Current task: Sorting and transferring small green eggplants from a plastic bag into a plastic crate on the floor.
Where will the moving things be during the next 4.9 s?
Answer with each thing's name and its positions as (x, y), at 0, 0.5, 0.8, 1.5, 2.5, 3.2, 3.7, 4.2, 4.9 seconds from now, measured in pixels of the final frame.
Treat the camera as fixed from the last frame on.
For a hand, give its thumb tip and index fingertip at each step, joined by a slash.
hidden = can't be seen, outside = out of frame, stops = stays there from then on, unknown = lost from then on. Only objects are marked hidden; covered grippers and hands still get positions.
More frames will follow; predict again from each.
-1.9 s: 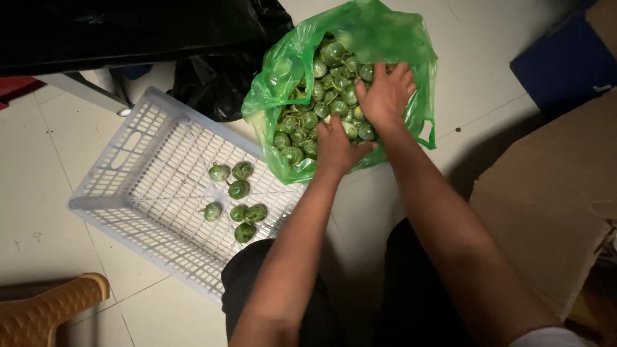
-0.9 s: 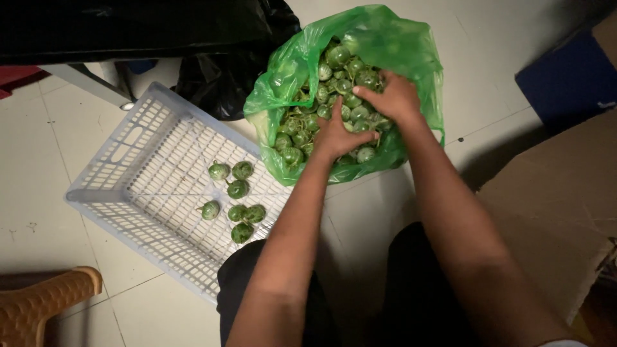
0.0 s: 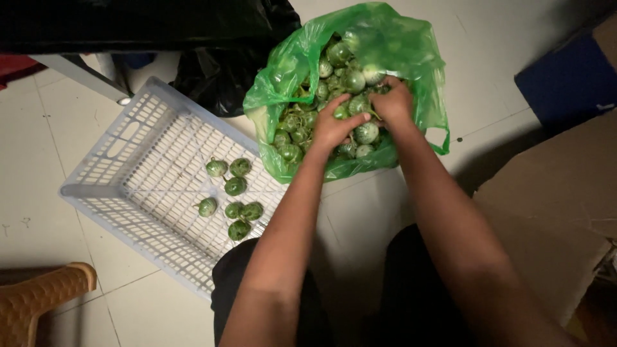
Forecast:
handful of green eggplants: (359, 99) (362, 97) (346, 86) (200, 205) (199, 215) stops
handful of green eggplants: hidden hidden hidden hidden hidden (351, 87) (348, 91) (347, 105) (350, 103)
left hand: (371, 115)/(349, 95) (373, 118)/(353, 102) (349, 105)/(341, 91) (208, 201)/(204, 203) (369, 86)/(359, 43) (371, 119)/(333, 78) (364, 107)/(328, 77) (357, 126)/(336, 80) (360, 120)/(343, 82)
right hand: (370, 97)/(376, 86) (380, 92)/(392, 77) (362, 73)/(371, 57) (211, 203)/(212, 194) (371, 82)/(375, 62) (336, 74)/(358, 49) (347, 83)/(359, 88) (344, 116)/(343, 83) (340, 112)/(340, 90)

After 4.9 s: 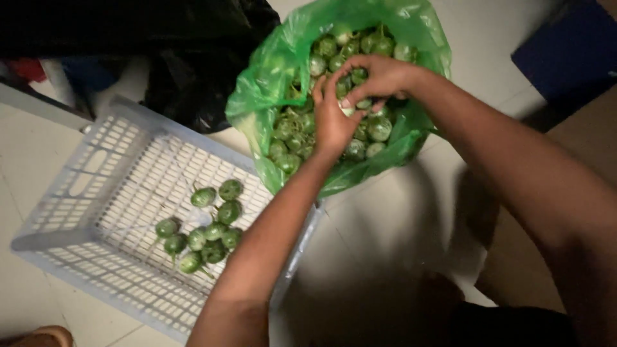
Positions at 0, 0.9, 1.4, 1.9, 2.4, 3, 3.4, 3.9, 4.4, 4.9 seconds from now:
handful of green eggplants: (351, 94) (311, 72) (203, 210) (202, 199) stops
left hand: (363, 113)/(340, 71) (319, 92)/(288, 54) (214, 216)/(184, 191) (188, 231)/(175, 202) (314, 175)/(313, 165) (375, 172)/(348, 113) (394, 155)/(345, 116) (384, 160)/(343, 115) (388, 148)/(351, 113) (390, 146)/(358, 112)
right hand: (343, 104)/(339, 80) (295, 66)/(290, 63) (184, 207)/(190, 196) (199, 177)/(199, 179) (371, 95)/(372, 93) (364, 106)/(371, 70) (355, 109)/(367, 87) (355, 115)/(361, 92) (357, 103)/(360, 89) (353, 107)/(355, 87)

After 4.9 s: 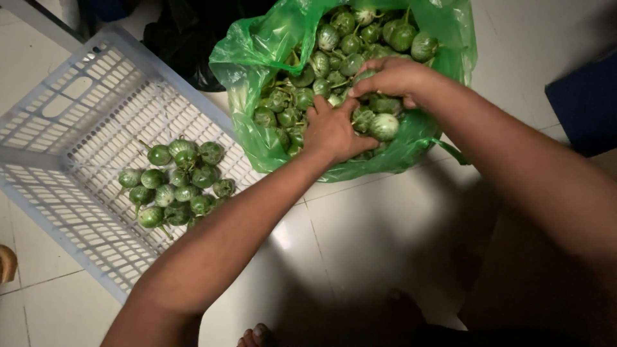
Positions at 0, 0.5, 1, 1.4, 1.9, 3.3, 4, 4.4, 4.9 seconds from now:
handful of green eggplants: (374, 108) (391, 65) (209, 87) (177, 191) (154, 167) stops
pale striped eggplant: hidden hidden hidden hidden (176, 130) (169, 134) (205, 157) (219, 169) hidden
yellowish eggplant: hidden hidden hidden hidden hidden hidden (221, 170) (292, 132) hidden
left hand: (380, 145)/(357, 101) (392, 100)/(374, 49) (221, 123)/(212, 75) (190, 209)/(183, 184) (155, 161)/(151, 147) (188, 145)/(169, 123) (210, 174)/(213, 142) (210, 158)/(214, 141) (347, 143)/(357, 121)
right hand: (352, 93)/(361, 74) (363, 37)/(368, 25) (173, 74)/(178, 74) (159, 162)/(172, 161) (231, 166)/(243, 166) (243, 187)/(229, 176) (219, 155)/(206, 160) (283, 155)/(276, 142) (388, 88)/(381, 54)

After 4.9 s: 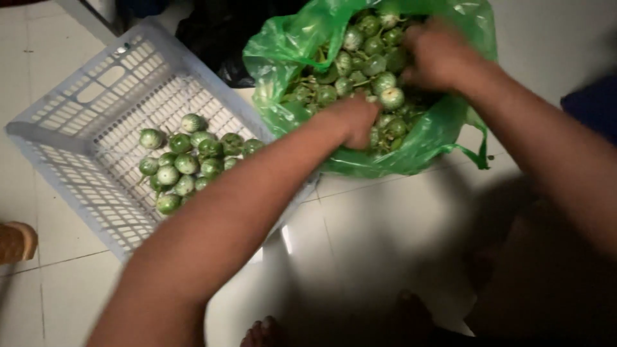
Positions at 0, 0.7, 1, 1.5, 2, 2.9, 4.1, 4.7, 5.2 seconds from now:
handful of striped eggplants: (388, 94) (353, 105) (297, 78) (289, 53) (282, 29) (222, 145) hidden hidden hidden
small green eggplant: hidden hidden hidden (364, 46) (314, 113) (248, 200) hidden hidden hidden
cluster of green eggplants: hidden hidden hidden hidden hidden hidden (328, 84) (382, 83) (244, 135)
left hand: (363, 139)/(373, 119) (366, 125)/(365, 89) (312, 54)/(313, 61) (325, 68)/(333, 63) (288, 7)/(295, 2) (226, 142)/(229, 124) (308, 106)/(296, 60) (339, 58)/(350, 61) (230, 110)/(253, 138)
right hand: (405, 87)/(399, 55) (386, 75)/(394, 79) (355, 101)/(349, 75) (362, 47)/(352, 36) (336, 52)/(341, 24) (260, 212)/(241, 200) (331, 81)/(330, 79) (409, 60)/(398, 63) (258, 112)/(256, 111)

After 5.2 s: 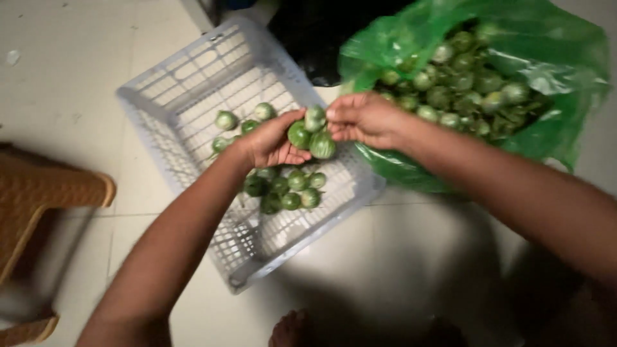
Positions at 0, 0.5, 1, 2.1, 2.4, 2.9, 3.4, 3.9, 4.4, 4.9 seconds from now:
cluster of green eggplants: (312, 135) (288, 149) hidden hidden hidden hidden hidden hidden hidden hidden
small green eggplant: hidden hidden (345, 133) (479, 58) (472, 46) hidden hidden hidden hidden hidden
handful of striped eggplants: hidden hidden hidden hidden hidden (438, 61) (450, 58) (459, 54) (475, 44) (508, 41)
left hand: (305, 109)/(319, 138) (278, 128)/(279, 143) (257, 86)/(248, 105) (422, 109)/(419, 70) outside (415, 114)/(420, 108) (421, 134)/(440, 116) (426, 128)/(441, 117) (424, 134)/(439, 121) (424, 120)/(446, 84)
right hand: (331, 115)/(328, 114) (303, 142)/(304, 142) (355, 125)/(348, 119) (497, 49)/(504, 47) (477, 50)/(472, 36) (442, 79)/(437, 37) (442, 77)/(457, 48) (452, 77)/(453, 37) (460, 66)/(462, 34) (498, 49)/(489, 26)

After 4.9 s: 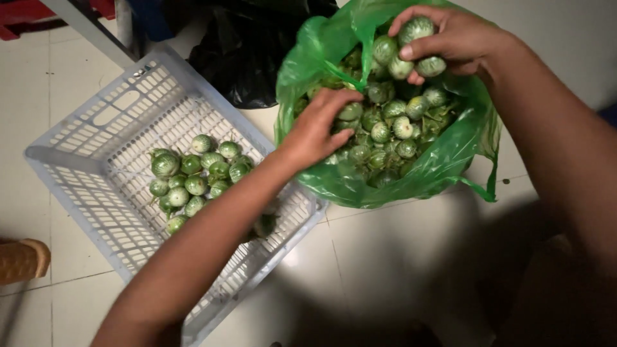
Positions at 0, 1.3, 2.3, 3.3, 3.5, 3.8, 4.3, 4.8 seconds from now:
handful of striped eggplants: (409, 50) (217, 219) hidden hidden hidden hidden hidden hidden
pair of pale striped eggplants: hidden hidden hidden hidden hidden hidden (305, 147) (290, 169)
left hand: (350, 133)/(361, 97) (231, 161)/(217, 171) (339, 149)/(362, 102) (320, 196)/(313, 197) (305, 127)/(296, 139) (280, 135)/(280, 142) (299, 157)/(305, 149) (281, 180)/(285, 170)
right hand: (403, 58)/(392, 36) (338, 159)/(337, 156) (386, 106)/(382, 92) (354, 147)/(361, 137) (337, 150)/(334, 136) (342, 138)/(342, 138) (328, 140)/(322, 122) (323, 138)/(324, 128)

